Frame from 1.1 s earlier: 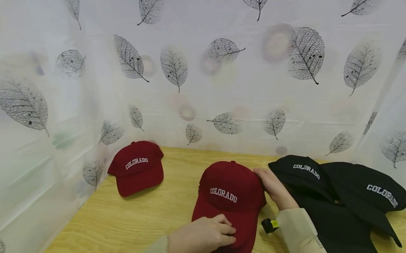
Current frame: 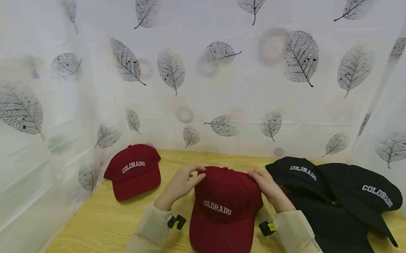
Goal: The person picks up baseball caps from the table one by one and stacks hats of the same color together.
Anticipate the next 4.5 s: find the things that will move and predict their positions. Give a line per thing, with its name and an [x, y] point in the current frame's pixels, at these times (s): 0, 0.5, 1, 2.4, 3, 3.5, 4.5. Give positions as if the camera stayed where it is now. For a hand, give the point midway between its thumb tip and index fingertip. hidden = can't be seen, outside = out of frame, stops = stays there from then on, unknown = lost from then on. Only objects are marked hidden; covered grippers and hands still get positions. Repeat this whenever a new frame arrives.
left hand: [207, 176] [203, 170] [201, 173] [201, 177] [199, 175] [207, 173] [219, 197]
right hand: [248, 175] [241, 171] [241, 174] [236, 180] [237, 180] [237, 174] [219, 195]

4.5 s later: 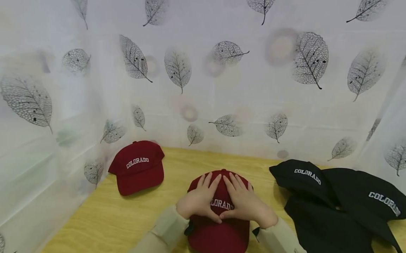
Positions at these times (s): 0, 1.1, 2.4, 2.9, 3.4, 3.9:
red Colorado baseball cap: [220, 209] [217, 211] [213, 208] [207, 201] [206, 200] [204, 203]
left hand: [222, 196] [201, 209] [201, 183] [196, 176] [193, 176] [166, 177]
right hand: [222, 195] [247, 216] [239, 188] [230, 181] [231, 179] [242, 174]

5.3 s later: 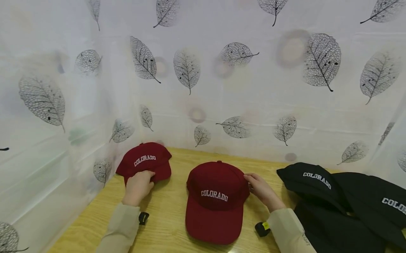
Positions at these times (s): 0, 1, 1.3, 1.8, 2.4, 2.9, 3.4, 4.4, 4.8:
red Colorado baseball cap: [145, 164] [163, 155] [172, 146] [199, 163] [215, 171] [217, 185] [216, 196] stops
left hand: [154, 178] [146, 159] [145, 161] [160, 180] [205, 182] [221, 213] [214, 228] [199, 181] [197, 164]

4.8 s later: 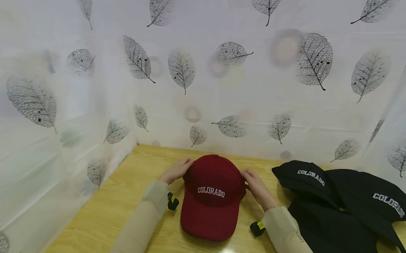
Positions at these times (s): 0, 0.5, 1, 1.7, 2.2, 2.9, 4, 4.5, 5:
red Colorado baseball cap: [213, 197] [212, 204] [212, 205] [212, 205] [212, 206] [213, 203] [211, 203] [200, 196] [189, 184]
left hand: [193, 163] [193, 167] [191, 172] [196, 167] [206, 193] [208, 193] [187, 210] [176, 200] [167, 189]
right hand: [239, 174] [237, 176] [237, 179] [238, 173] [221, 193] [219, 195] [234, 215] [221, 208] [205, 196]

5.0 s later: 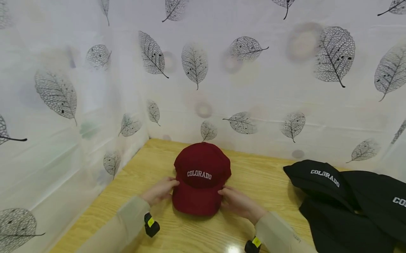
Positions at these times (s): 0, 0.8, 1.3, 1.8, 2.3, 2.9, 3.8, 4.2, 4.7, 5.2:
plain black baseball cap: [343, 226] [343, 226] [343, 226] [343, 226] [343, 226] [343, 226] [334, 233] [331, 235] [313, 226] [292, 200]
left hand: [178, 183] [179, 168] [215, 176] [227, 185] [232, 190] [233, 193] [232, 194] [233, 194] [240, 196] [264, 204]
right hand: [215, 191] [224, 182] [237, 183] [253, 190] [277, 199] [311, 201] unknown

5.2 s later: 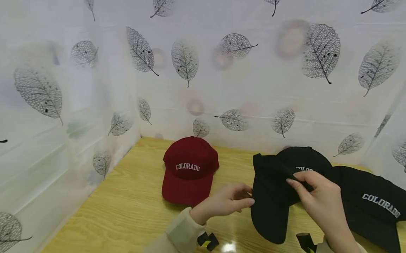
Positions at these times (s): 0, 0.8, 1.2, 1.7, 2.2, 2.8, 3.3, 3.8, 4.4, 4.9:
plain black baseball cap: [277, 194] [268, 184] [266, 184] [267, 185] [253, 185] stops
black Colorado baseball cap: [304, 163] [304, 163] [304, 163] [304, 163] [304, 163] [304, 163] [304, 163] [304, 163] [307, 172] [311, 169]
left hand: [254, 199] [240, 188] [237, 183] [235, 183] [229, 183] [227, 192] [231, 195] stops
right hand: [291, 183] [299, 165] [297, 173] [313, 165] [297, 170] [271, 207] [270, 214] [291, 199] [306, 199] [313, 192]

